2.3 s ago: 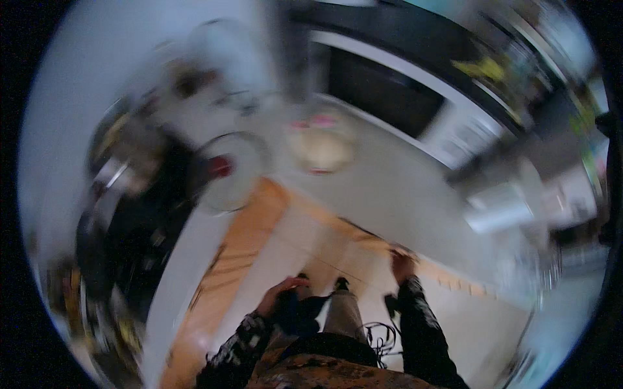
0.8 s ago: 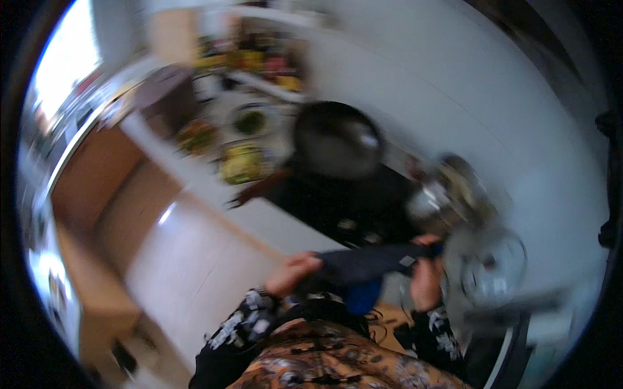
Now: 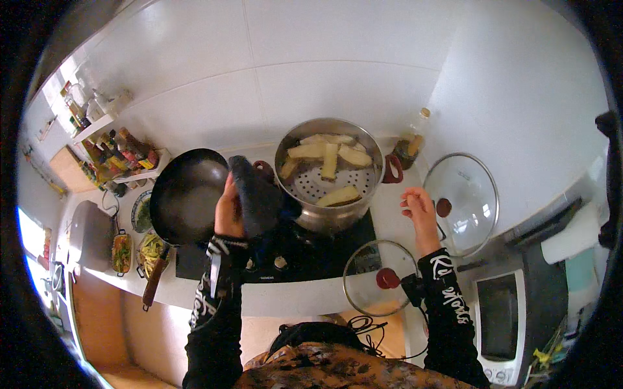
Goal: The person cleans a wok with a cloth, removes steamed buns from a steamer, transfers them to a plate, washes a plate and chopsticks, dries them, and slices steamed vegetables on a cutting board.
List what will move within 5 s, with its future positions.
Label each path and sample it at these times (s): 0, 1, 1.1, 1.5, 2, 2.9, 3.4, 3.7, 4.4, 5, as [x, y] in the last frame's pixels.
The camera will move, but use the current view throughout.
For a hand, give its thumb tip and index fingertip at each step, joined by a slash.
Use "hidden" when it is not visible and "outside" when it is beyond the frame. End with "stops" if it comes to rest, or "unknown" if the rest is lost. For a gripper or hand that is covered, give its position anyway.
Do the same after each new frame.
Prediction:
dark grey-blue cloth: [257, 197] [266, 195] [262, 197] [241, 299] [163, 372] [87, 344] [59, 285] [58, 251] [71, 222] [70, 220]
steel steamer tray with eggplant slices: [328, 165] [326, 164] [325, 160] [301, 250] [153, 353] [69, 313] [48, 258] [51, 224] [67, 196] [67, 193]
leaf-patterned bowl: hidden hidden hidden hidden [78, 175] [78, 175] [78, 175] [78, 175] [84, 173] [92, 158]
metal ladle with wooden handle: hidden hidden hidden hidden hidden [69, 198] [69, 198] [69, 198] [76, 198] [79, 180]
left hand: [242, 179]/[248, 166] [266, 167]/[256, 161] [262, 166]/[253, 159] [223, 254]/[211, 241] [145, 356]/[138, 348] [78, 338]/[77, 336] [53, 278]/[53, 276] [53, 244]/[53, 242] [66, 213]/[66, 214] [65, 211]/[66, 212]
right hand: [410, 197]/[405, 192] [403, 187]/[399, 180] [407, 185]/[401, 178] [397, 221]/[393, 209] [181, 325]/[183, 320] [73, 278]/[74, 275] [73, 225]/[76, 224] [81, 196]/[83, 198] [90, 184]/[92, 185] [97, 168]/[98, 168]

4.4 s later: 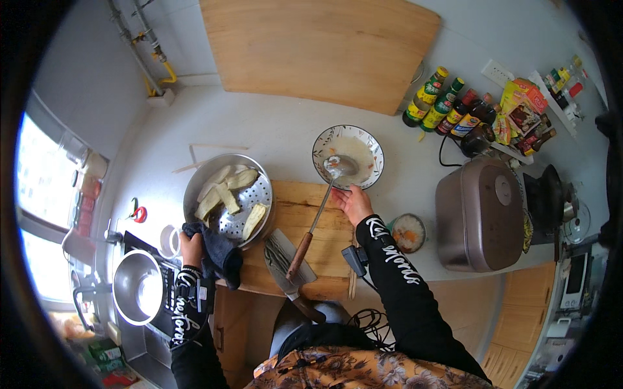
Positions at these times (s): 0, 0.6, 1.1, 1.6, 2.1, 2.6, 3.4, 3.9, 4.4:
dark grey-blue cloth: [220, 253] [215, 250] [211, 251] [189, 266] [182, 281] [326, 271] [471, 351] [497, 377] outside
steel steamer tray with eggplant slices: [229, 200] [227, 194] [227, 193] [218, 190] stops
leaf-patterned bowl: [348, 158] [367, 128] [368, 120] stops
metal ladle with wooden handle: [317, 216] [320, 170] [322, 144] stops
small yellow vegetable scrap: [422, 137] [422, 137] [422, 137] [419, 144] [415, 151] [425, 237] outside outside outside
left hand: [196, 233]/[191, 233] [194, 228]/[191, 228] [187, 232]/[188, 230] [166, 262]/[161, 253] [171, 272]/[167, 252] [299, 268]/[315, 247] [485, 344]/[481, 346] [504, 377]/[499, 377] outside
right hand: [351, 182]/[341, 182] [364, 152]/[354, 149] [372, 162]/[367, 164] [416, 147]/[416, 138] [421, 154]/[423, 152] [408, 246]/[403, 241] [452, 388]/[451, 384] outside outside

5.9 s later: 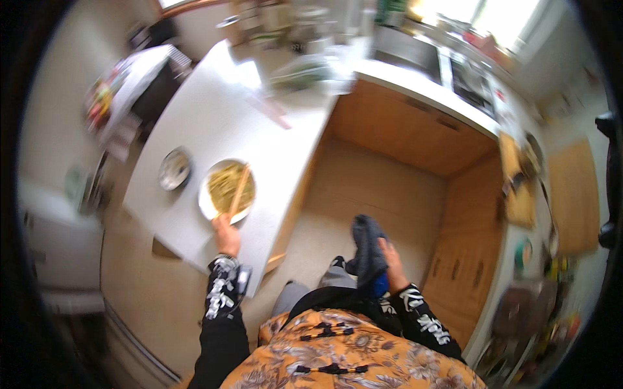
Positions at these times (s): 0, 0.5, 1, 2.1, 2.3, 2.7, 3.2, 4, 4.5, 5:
dark grey-blue cloth: [368, 253] [326, 213] [293, 167] hidden hidden hidden hidden hidden hidden hidden
white plate with flower print: [227, 192] [227, 192] [231, 200] [187, 227] [179, 254] [237, 309] [318, 334] [334, 356] [334, 358] [337, 361]
pair of long wooden chopsticks: [237, 193] [209, 200] [198, 217] [172, 267] [156, 291] [146, 337] [233, 370] [267, 370] [272, 378] [281, 376]
cooked yellow vegetable strips: [229, 188] [229, 188] [233, 199] [192, 223] [180, 253] [238, 311] [319, 337] [323, 369] [317, 373] [312, 375]
left hand: [228, 226]/[226, 216] [234, 223]/[233, 228] [236, 234]/[237, 232] [203, 236]/[203, 243] [196, 254]/[201, 263] [249, 285]/[256, 292] [316, 306]/[327, 312] [333, 336]/[343, 339] [336, 339]/[345, 342] [339, 341]/[347, 346]
right hand: [377, 242]/[369, 239] [326, 199]/[328, 195] [288, 159]/[290, 154] [191, 245]/[198, 252] [175, 275]/[180, 280] [164, 341]/[164, 339] [235, 365]/[241, 355] [278, 359]/[281, 359] [282, 365]/[285, 366] [292, 365]/[296, 366]

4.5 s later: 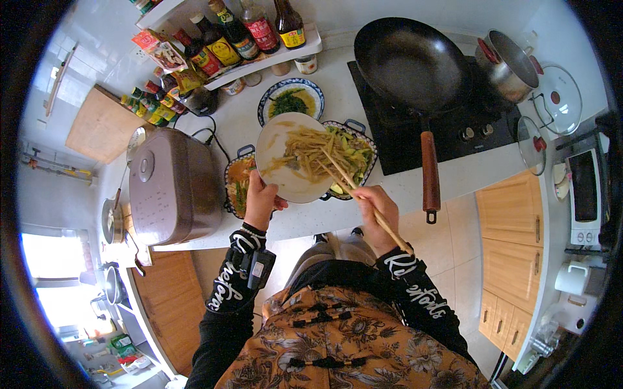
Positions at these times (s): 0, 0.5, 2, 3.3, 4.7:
white plate with flower print: [296, 158] [295, 152] [288, 145] [298, 150] [314, 152]
pair of long wooden chopsticks: [365, 199] [357, 189] [357, 217] [344, 155] [317, 195]
cooked yellow vegetable strips: [316, 155] [333, 153] [342, 148] stops
left hand: [273, 186]/[270, 172] [273, 180]/[271, 165] [267, 176]/[263, 160] [272, 184]/[269, 166] [279, 184]/[278, 165]
right hand: [357, 197]/[356, 191] [350, 184]/[348, 178] [342, 210]/[336, 205] [337, 148]/[335, 150] [321, 193]/[313, 194]

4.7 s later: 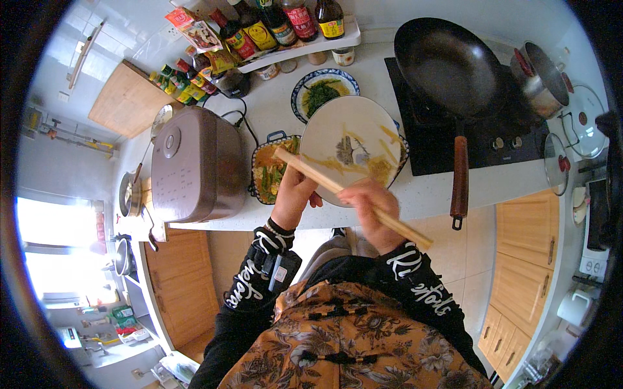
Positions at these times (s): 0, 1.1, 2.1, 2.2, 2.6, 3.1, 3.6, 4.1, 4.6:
white plate with flower print: [350, 151] [315, 140] [316, 145] [315, 147] [314, 147] [314, 145] [315, 148] [305, 154] [208, 241]
pair of long wooden chopsticks: [352, 197] [387, 204] [385, 199] [383, 195] [389, 202] [382, 207] [359, 217] [408, 197] [223, 229]
left hand: [312, 180]/[312, 160] [292, 170]/[289, 155] [290, 174]/[286, 158] [289, 175]/[285, 159] [289, 177]/[285, 161] [290, 175]/[286, 159] [295, 178]/[290, 165] [287, 187]/[284, 177] [212, 273]/[210, 259]
right hand: [357, 195]/[348, 196] [381, 207]/[378, 196] [378, 201]/[378, 194] [376, 199]/[377, 192] [380, 200]/[383, 195] [381, 207]/[381, 203] [364, 222]/[359, 217] [407, 195]/[402, 195] [228, 222]/[236, 229]

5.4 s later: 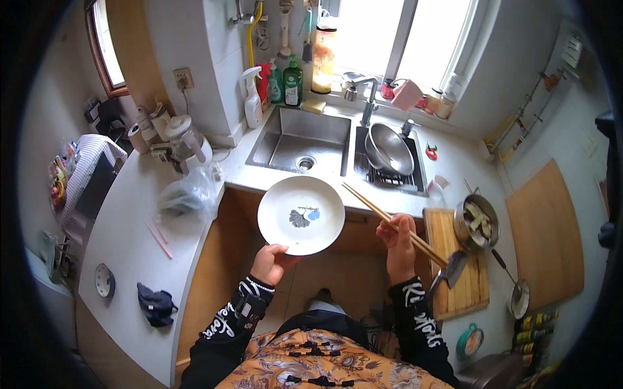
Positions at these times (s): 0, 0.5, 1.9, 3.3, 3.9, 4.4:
white plate with flower print: [301, 215] [317, 141] [333, 138] [331, 143] stops
pair of long wooden chopsticks: [395, 225] [394, 122] [387, 106] [356, 157] [343, 169] [340, 178]
left hand: [285, 249]/[290, 235] [308, 158]/[312, 156] [324, 146]/[327, 149] [321, 146]/[323, 145] [323, 143]/[326, 145] [324, 149]/[327, 151]
right hand: [408, 219]/[394, 223] [397, 112]/[391, 120] [383, 111]/[384, 118] [348, 153]/[348, 154] [342, 156]/[346, 156] [341, 159]/[344, 159]

